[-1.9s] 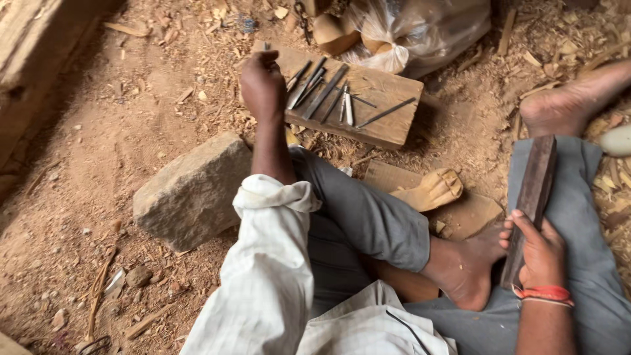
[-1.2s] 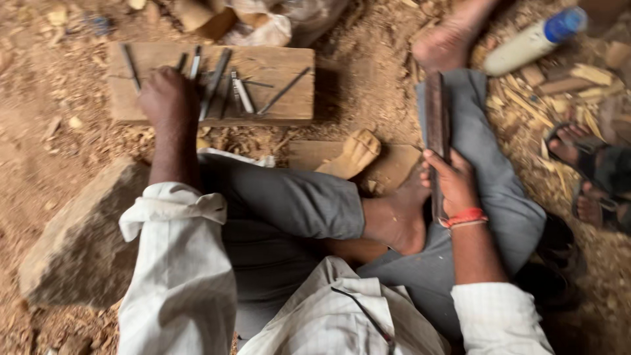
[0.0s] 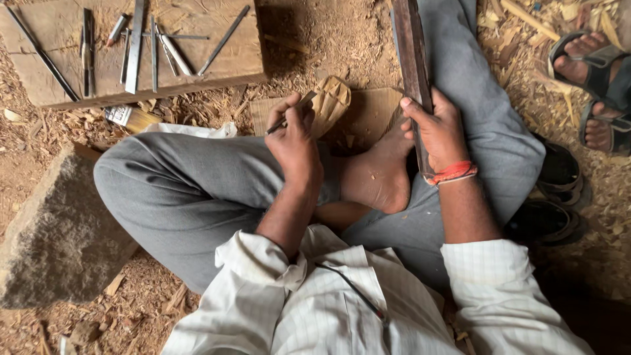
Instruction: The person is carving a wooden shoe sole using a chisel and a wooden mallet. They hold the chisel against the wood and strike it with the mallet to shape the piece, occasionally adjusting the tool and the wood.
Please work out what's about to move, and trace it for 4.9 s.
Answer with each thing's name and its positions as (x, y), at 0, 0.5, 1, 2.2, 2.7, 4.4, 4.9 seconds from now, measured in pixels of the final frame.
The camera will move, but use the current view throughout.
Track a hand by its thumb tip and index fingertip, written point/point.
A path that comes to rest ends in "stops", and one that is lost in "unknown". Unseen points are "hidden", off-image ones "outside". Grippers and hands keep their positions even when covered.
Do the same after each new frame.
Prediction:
dark wooden mallet bar: (414, 79) (412, 85) (322, 110) (349, 89) (344, 90) (278, 101) hidden
left hand: (291, 105)/(297, 98) (297, 105)/(304, 100) (310, 109)/(302, 101) (308, 104)/(304, 99) (320, 97)/(302, 90) (301, 92)/(301, 89) (299, 96)/(298, 89)
right hand: (403, 100)/(405, 95) (405, 100)/(406, 96) (350, 116)/(348, 70) (377, 112)/(358, 68) (357, 83)/(316, 81) (306, 100)/(274, 75) unknown

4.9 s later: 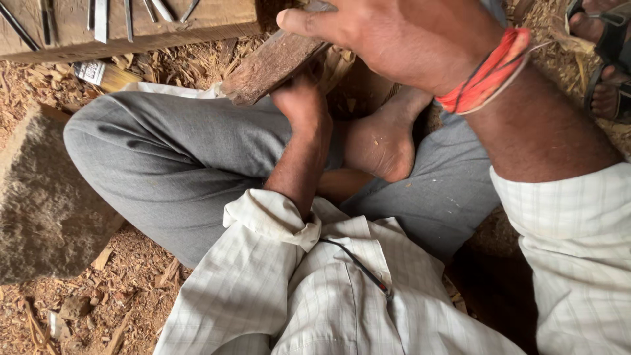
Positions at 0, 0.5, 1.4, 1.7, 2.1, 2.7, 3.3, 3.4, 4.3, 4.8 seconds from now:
dark wooden mallet bar: hidden hidden (307, 54) (303, 56) (344, 47) (335, 27) (356, 43) (313, 47) (432, 40) (433, 45)
short flat chisel: hidden hidden hidden hidden hidden (278, 60) hidden hidden outside outside
left hand: (297, 55)/(294, 47) (299, 55)/(300, 49) (305, 54)/(299, 49) (305, 56)/(299, 51) (317, 54)/(304, 49) (310, 52)/(309, 66) (316, 56)/(303, 51) (314, 59)/(301, 53) (248, 6)/outside outside

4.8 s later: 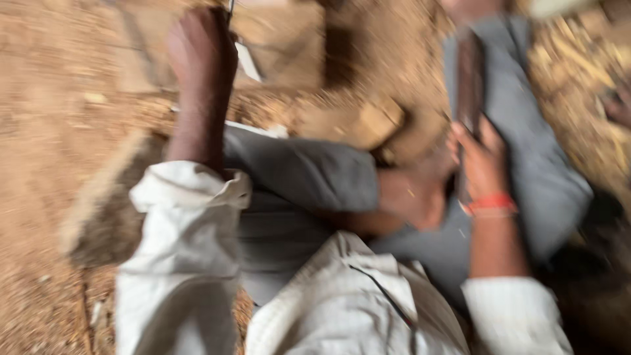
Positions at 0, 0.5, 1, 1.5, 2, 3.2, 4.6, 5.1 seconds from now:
dark wooden mallet bar: (469, 108) (473, 113) (481, 106) (459, 106) (466, 121) (441, 67) (424, 66) (456, 76)
short flat chisel: (230, 12) (179, 33) (203, 54) stops
long thin chisel: (140, 47) (140, 47) (145, 20) (134, 35) (357, 93) (396, 62) (387, 72) (392, 79)
left hand: (226, 25)/(222, 22) (173, 54)/(170, 47) (141, 40)/(142, 33) (132, 57)/(122, 64) (353, 83)/(352, 60) (382, 73)/(381, 62) (372, 87)/(376, 68) (368, 97)/(376, 76)
right hand: (456, 126)/(457, 118) (464, 124)/(464, 118) (472, 118)/(471, 115) (450, 114)/(450, 113) (451, 127)/(454, 120) (447, 89)/(462, 42) (447, 90)/(449, 49) (450, 96)/(462, 46)

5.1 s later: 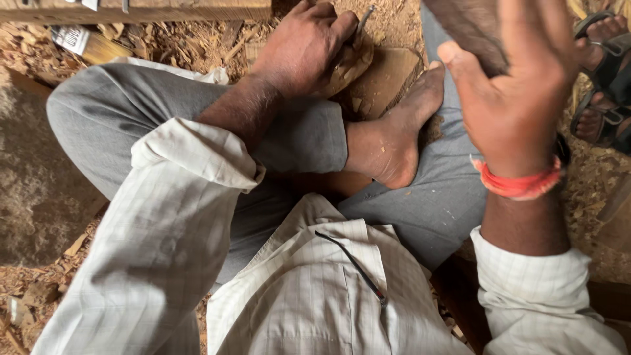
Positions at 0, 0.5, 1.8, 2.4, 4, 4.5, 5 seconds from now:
dark wooden mallet bar: (473, 35) (454, 36) (419, 47) (453, 59) (524, 69) (479, 52) (505, 58)
left hand: (333, 51)/(343, 22) (336, 46)/(349, 23) (336, 66)/(344, 31) (361, 49)/(354, 33) unknown
right hand: (457, 63)/outside (440, 65)/outside (428, 86)/(451, 21) (440, 92)/(475, 35) (490, 66)/(528, 22) (468, 70)/(497, 27) (470, 69)/(506, 20)

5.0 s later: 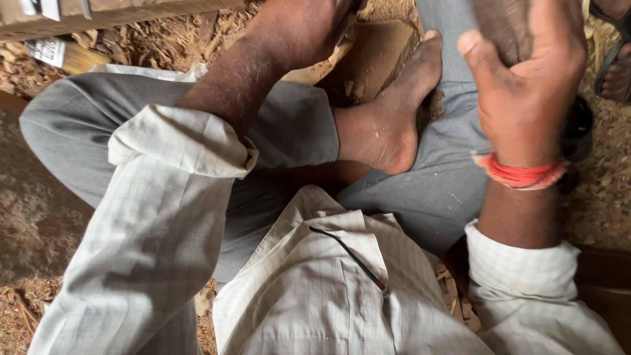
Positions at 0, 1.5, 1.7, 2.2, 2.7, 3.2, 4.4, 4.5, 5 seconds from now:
dark wooden mallet bar: (505, 30) (415, 37) (410, 42) (441, 50) (461, 51) (463, 65) hidden hidden hidden
carved light wooden piece: (323, 62) (323, 62) (323, 62) (323, 62) (323, 62) (323, 62) (320, 46) (358, 40) (328, 1)
long thin chisel: hidden hidden hidden (367, 15) (366, 14) (352, 24) hidden hidden (307, 23)
right hand: (465, 46)/outside (423, 92)/(465, 36) (424, 97)/(468, 38) (433, 90)/(485, 28) (440, 84)/(492, 19) (440, 93)/(483, 36) (515, 53)/(521, 26) outside outside

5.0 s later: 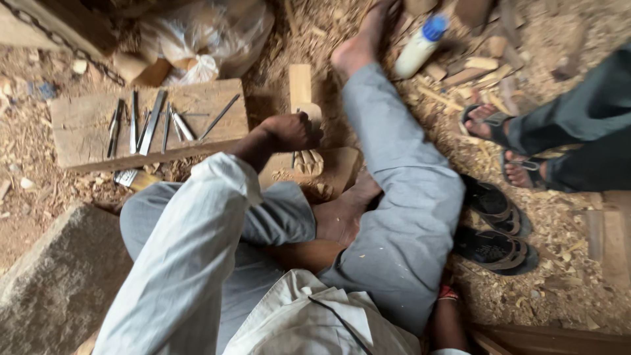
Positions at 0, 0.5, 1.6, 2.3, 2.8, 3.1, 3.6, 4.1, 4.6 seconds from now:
carved light wooden piece: (307, 140) (313, 138) (309, 137) (309, 137) (309, 137) (309, 137) (327, 122) (330, 125) (322, 124)
long thin chisel: (295, 153) (302, 144) (308, 227) (307, 221) (2, 282) (77, 288) (218, 273) (275, 247) (281, 227)
left hand: (308, 140)/(308, 137) (297, 128)/(303, 112) (309, 205)/(321, 215) (315, 213)/(323, 222) outside/(41, 266) (50, 290)/(100, 278) (214, 264)/(243, 265) (271, 226)/(291, 237) (282, 211)/(298, 216)

